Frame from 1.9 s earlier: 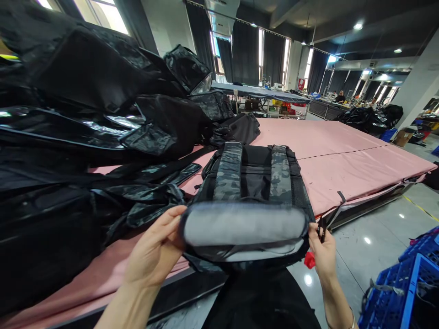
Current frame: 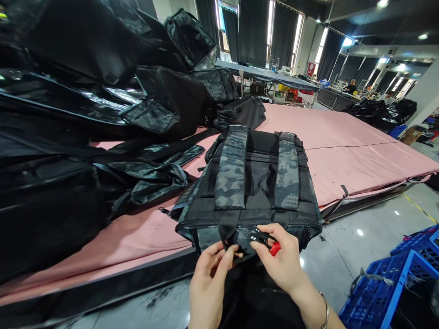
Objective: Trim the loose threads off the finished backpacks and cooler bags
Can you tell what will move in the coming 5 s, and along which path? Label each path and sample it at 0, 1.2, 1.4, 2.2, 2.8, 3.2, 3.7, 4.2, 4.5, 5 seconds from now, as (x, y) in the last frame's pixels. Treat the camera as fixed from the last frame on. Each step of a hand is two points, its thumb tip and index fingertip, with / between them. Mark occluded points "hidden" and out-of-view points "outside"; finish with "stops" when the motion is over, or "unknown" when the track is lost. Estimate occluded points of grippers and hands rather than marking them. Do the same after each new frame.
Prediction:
black thread snips with red ribbon: (262, 239) (277, 242) (314, 239) (289, 259) (291, 259) (286, 262) (286, 254) (289, 263) stops
left hand: (235, 251)/(227, 244) (230, 251)/(224, 242) (247, 257)/(240, 238) (270, 256)/(267, 251) (271, 256)/(266, 250) (270, 256)/(266, 251) (270, 259)/(268, 255) (268, 259)/(267, 254) (269, 257)/(268, 254) (268, 261)/(268, 255)
right hand: (255, 246)/(256, 233) (273, 246)/(273, 239) (306, 241)/(308, 235) (284, 265)/(286, 256) (286, 268)/(288, 256) (281, 271)/(286, 256) (282, 260)/(279, 254) (284, 273)/(287, 257) (281, 269)/(284, 257) (281, 270)/(284, 260)

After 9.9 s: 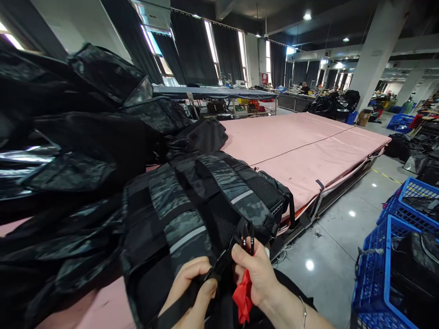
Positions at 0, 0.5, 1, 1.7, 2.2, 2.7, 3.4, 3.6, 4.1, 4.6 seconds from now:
black and camouflage backpack: (199, 224) (200, 222) (202, 220) (203, 220) (208, 219) (211, 219) (200, 219) stops
black thread snips with red ribbon: (248, 243) (244, 249) (256, 241) (292, 203) (245, 274) outside outside outside outside outside
right hand: (234, 249)/(244, 252) (221, 262)/(236, 256) (240, 245)/(248, 249) (292, 194)/(293, 191) (230, 275)/(223, 279) outside outside outside outside outside

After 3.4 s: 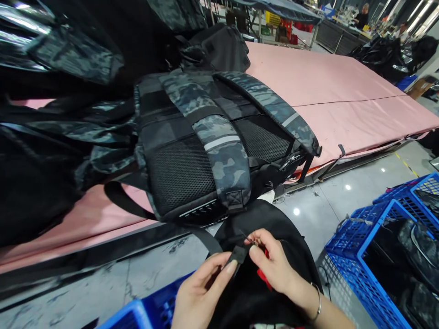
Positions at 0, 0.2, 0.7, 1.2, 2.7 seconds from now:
black thread snips with red ribbon: (259, 249) (258, 252) (257, 257) (258, 257) (269, 258)
left hand: (232, 267)/(231, 259) (229, 266)/(227, 257) (233, 266)/(231, 260) (231, 264)/(228, 257) (236, 264)/(234, 272)
right hand: (250, 248)/(248, 247) (249, 261)/(250, 250) (248, 264)/(248, 257) (248, 266)/(249, 255) (263, 269)/(260, 255)

